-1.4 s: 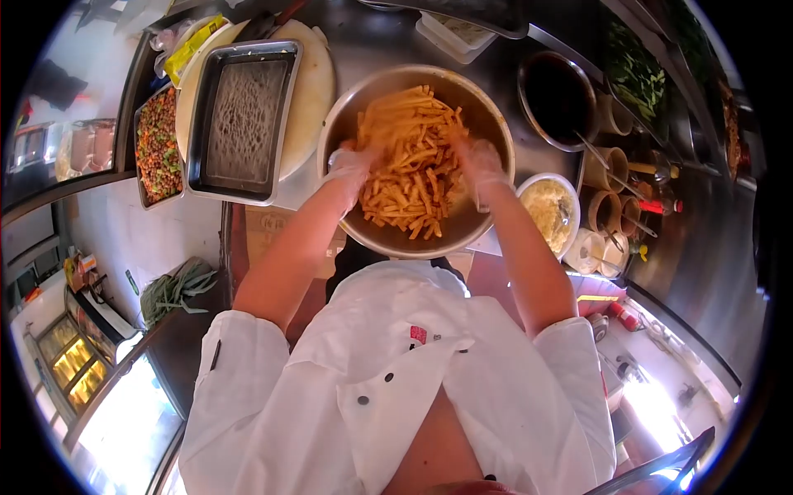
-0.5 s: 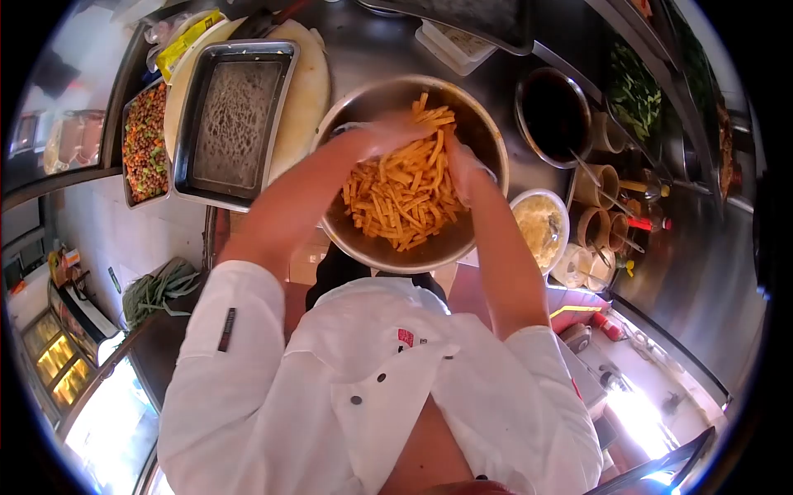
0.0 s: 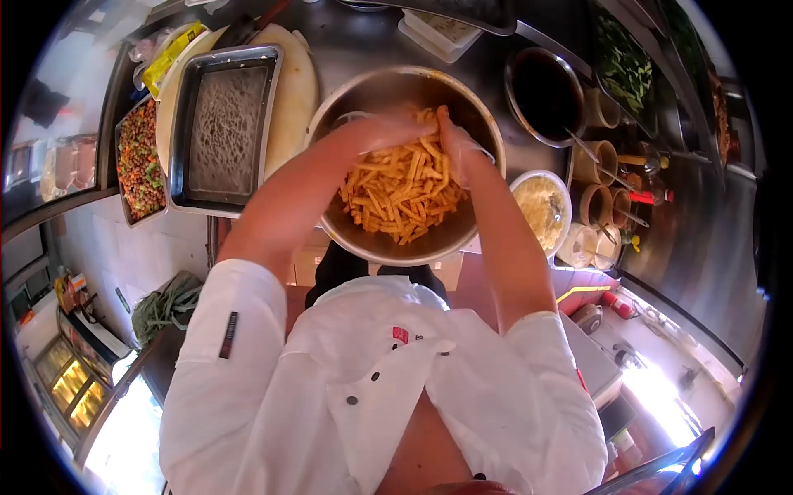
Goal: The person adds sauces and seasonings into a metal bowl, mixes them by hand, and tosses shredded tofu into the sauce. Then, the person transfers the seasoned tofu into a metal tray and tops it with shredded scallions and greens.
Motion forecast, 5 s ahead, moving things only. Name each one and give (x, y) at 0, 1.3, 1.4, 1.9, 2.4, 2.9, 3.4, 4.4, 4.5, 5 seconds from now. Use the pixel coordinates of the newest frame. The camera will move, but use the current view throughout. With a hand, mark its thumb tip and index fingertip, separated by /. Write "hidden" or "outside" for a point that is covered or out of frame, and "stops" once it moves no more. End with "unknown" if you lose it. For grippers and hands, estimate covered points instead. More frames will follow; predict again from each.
pile of seasoned tofu strips: (400, 179) (405, 168) (404, 168) (411, 176) (407, 164) (414, 164) (407, 160) (405, 170) stops
left hand: (436, 126)/(423, 123) (369, 157)/(376, 159) (384, 159)/(396, 166) (408, 137)/(423, 147) (394, 171)/(398, 181) (384, 136)/(388, 145) (406, 176)/(417, 184) (394, 145)/(396, 157) (379, 145)/(367, 148) (415, 124)/(396, 115)
right hand: (437, 115)/(442, 128) (461, 165)/(445, 169) (453, 163)/(432, 167) (452, 153)/(437, 149) (443, 201)/(434, 185) (466, 155)/(440, 153) (444, 184)/(423, 175) (435, 166)/(438, 150) (444, 156)/(455, 138) (448, 125)/(453, 136)

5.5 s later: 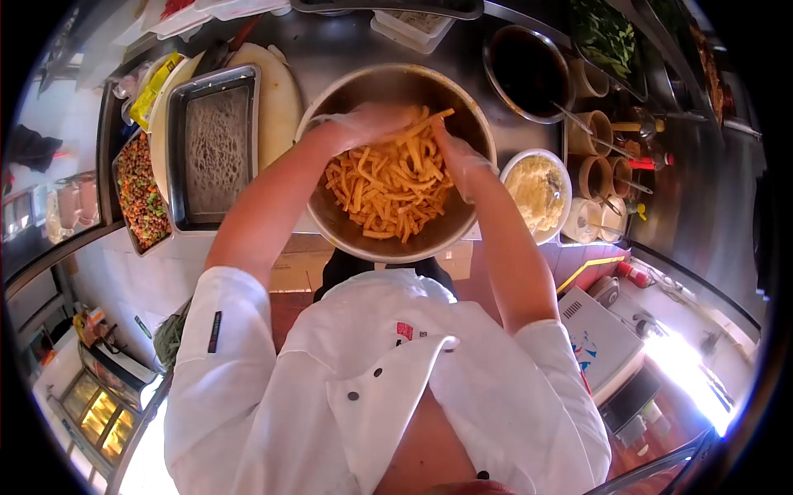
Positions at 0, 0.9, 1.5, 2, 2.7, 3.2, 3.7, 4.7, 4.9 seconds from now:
pile of seasoned tofu strips: (392, 176) (392, 174) (399, 172) (394, 165) (398, 163) (390, 183) (426, 199) (473, 239) (419, 174)
left hand: (420, 121)/(405, 112) (356, 138)/(367, 139) (384, 137)/(409, 156) (355, 158)/(361, 174) (369, 135)/(400, 139) (336, 131)/(357, 138) (371, 160)/(362, 150) (398, 137)/(389, 124) (378, 165)/(385, 161)
right hand: (436, 135)/(446, 144) (434, 156)/(426, 154) (439, 153)/(408, 154) (447, 171)/(431, 175) (451, 162)/(427, 156) (449, 134)/(419, 144) (473, 138)/(429, 143) (501, 151)/(476, 108) (428, 175)/(424, 147)

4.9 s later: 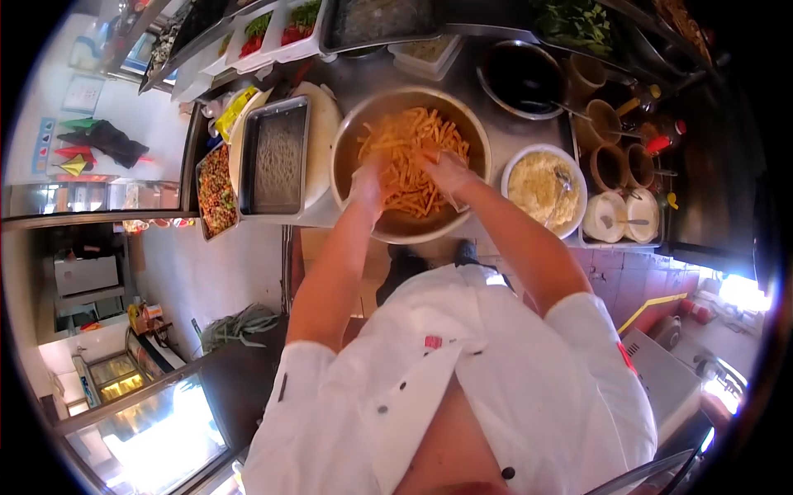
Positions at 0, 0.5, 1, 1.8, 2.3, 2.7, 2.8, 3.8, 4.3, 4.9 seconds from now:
large round metal mixing bowl: (410, 165) (410, 165) (410, 165) (410, 165) (410, 165) (406, 162) (398, 162) (189, 152) (187, 152) (175, 162)
pile of seasoned tofu strips: (413, 158) (413, 156) (414, 154) (416, 156) (412, 165) (408, 163) (399, 164) (202, 153) (232, 148) (225, 162)
left hand: (378, 151)/(389, 153) (378, 148)/(381, 144) (364, 164)/(370, 158) (378, 167)/(376, 160) (337, 191)/(329, 186) (348, 197)/(348, 196) (334, 197)/(331, 193) (163, 175)/(160, 155) (165, 180)/(165, 172) (158, 196)/(154, 183)
right hand: (416, 156)/(417, 140) (416, 167)/(411, 147) (415, 163)/(413, 147) (418, 178)/(418, 153) (473, 133)/(484, 117) (468, 134)/(482, 128) (460, 132)/(475, 128) (226, 170)/(234, 151) (234, 185)/(231, 181) (269, 178)/(274, 166)

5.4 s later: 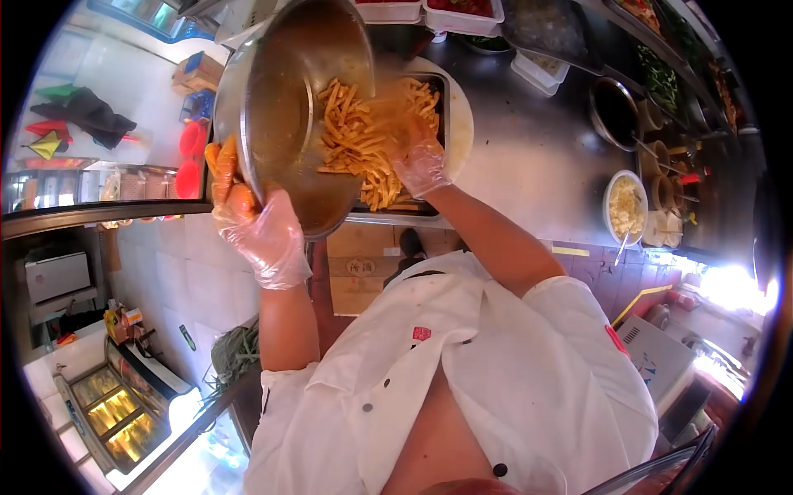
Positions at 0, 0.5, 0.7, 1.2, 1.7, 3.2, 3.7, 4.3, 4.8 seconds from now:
large round metal mixing bowl: (300, 118) (276, 125) (269, 126) (305, 106) (311, 113) (340, 69) (286, 78) (303, 74) (302, 79)
pile of seasoned tofu strips: (378, 140) (367, 139) (365, 140) (389, 142) (394, 151) (376, 192) stops
left hand: (270, 181)/(261, 143) (254, 189)/(250, 161) (248, 195)/(237, 165) (266, 182)/(257, 141) (269, 190)/(264, 145) (263, 139)/(265, 109) (230, 166)/(200, 130) (228, 147)/(199, 117) (228, 153)/(204, 122)
right hand: (390, 147)/(407, 117) (392, 173)/(386, 144) (402, 179)/(392, 155) (404, 202)/(400, 176) (402, 190)/(400, 171) (356, 154)/(343, 143) (366, 71)/(365, 61) (244, 112)/(234, 108) (336, 73)/(343, 80)

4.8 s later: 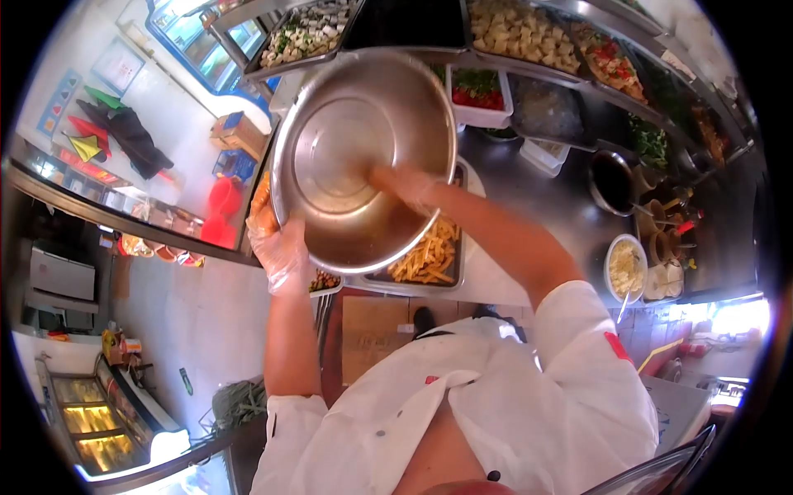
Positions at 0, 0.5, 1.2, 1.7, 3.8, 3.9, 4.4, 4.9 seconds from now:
large round metal mixing bowl: (364, 161) (366, 168) (391, 169) (385, 171) (338, 238) (412, 234) (553, 252) (553, 249)
left hand: (300, 207)/(284, 178) (299, 209)/(279, 174) (324, 199)/(313, 166) (322, 195)/(311, 167) (297, 305)/(261, 288) (362, 287)/(321, 269) (520, 262)/(509, 260) (408, 288)/(409, 292)
right hand: (378, 157)/(382, 163) (381, 185)/(384, 181) (377, 175)/(375, 162) (400, 151)/(402, 145) (480, 157)/(465, 151) (512, 143)/(487, 151) (539, 275)/(536, 262) (534, 279)/(544, 253)

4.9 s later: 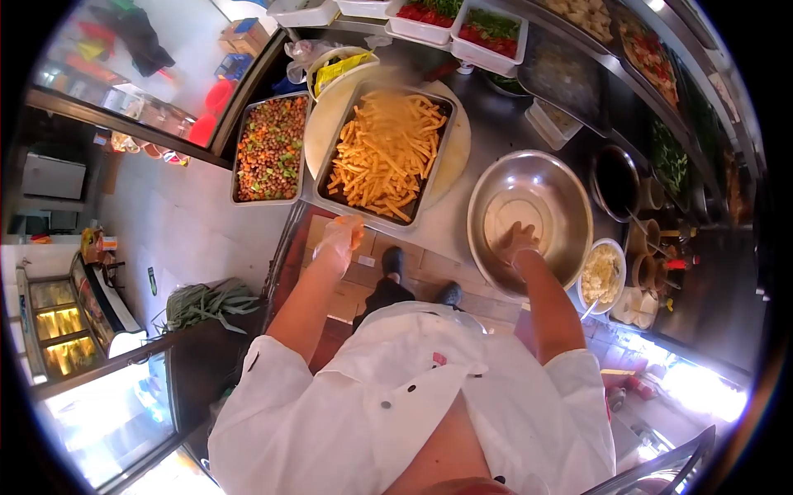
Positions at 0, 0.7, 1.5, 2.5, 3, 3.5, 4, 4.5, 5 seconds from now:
pile of seasoned tofu strips: (385, 152) (372, 146) (385, 145) (417, 165) stops
rectangular metal tray: (385, 153) (374, 149) (385, 148) (414, 166) stops
white plastic tub of pale shredded scallions: (553, 123) (553, 123) (553, 123) (553, 123) (553, 123) (560, 125) (530, 125) (534, 131) (534, 131)
left hand: (357, 215)/(359, 220) (351, 207)/(349, 213) (346, 199)/(344, 206) (365, 216)/(366, 220) (559, 139)/(542, 130) (549, 142)/(544, 126) (518, 150)/(507, 140) (548, 133)/(545, 115) (544, 141)/(549, 124)
right hand: (499, 247)/(519, 224) (505, 255)/(524, 225) (511, 261)/(532, 229) (523, 259)/(533, 237) (530, 252)/(532, 239) (531, 244)/(526, 237) stops

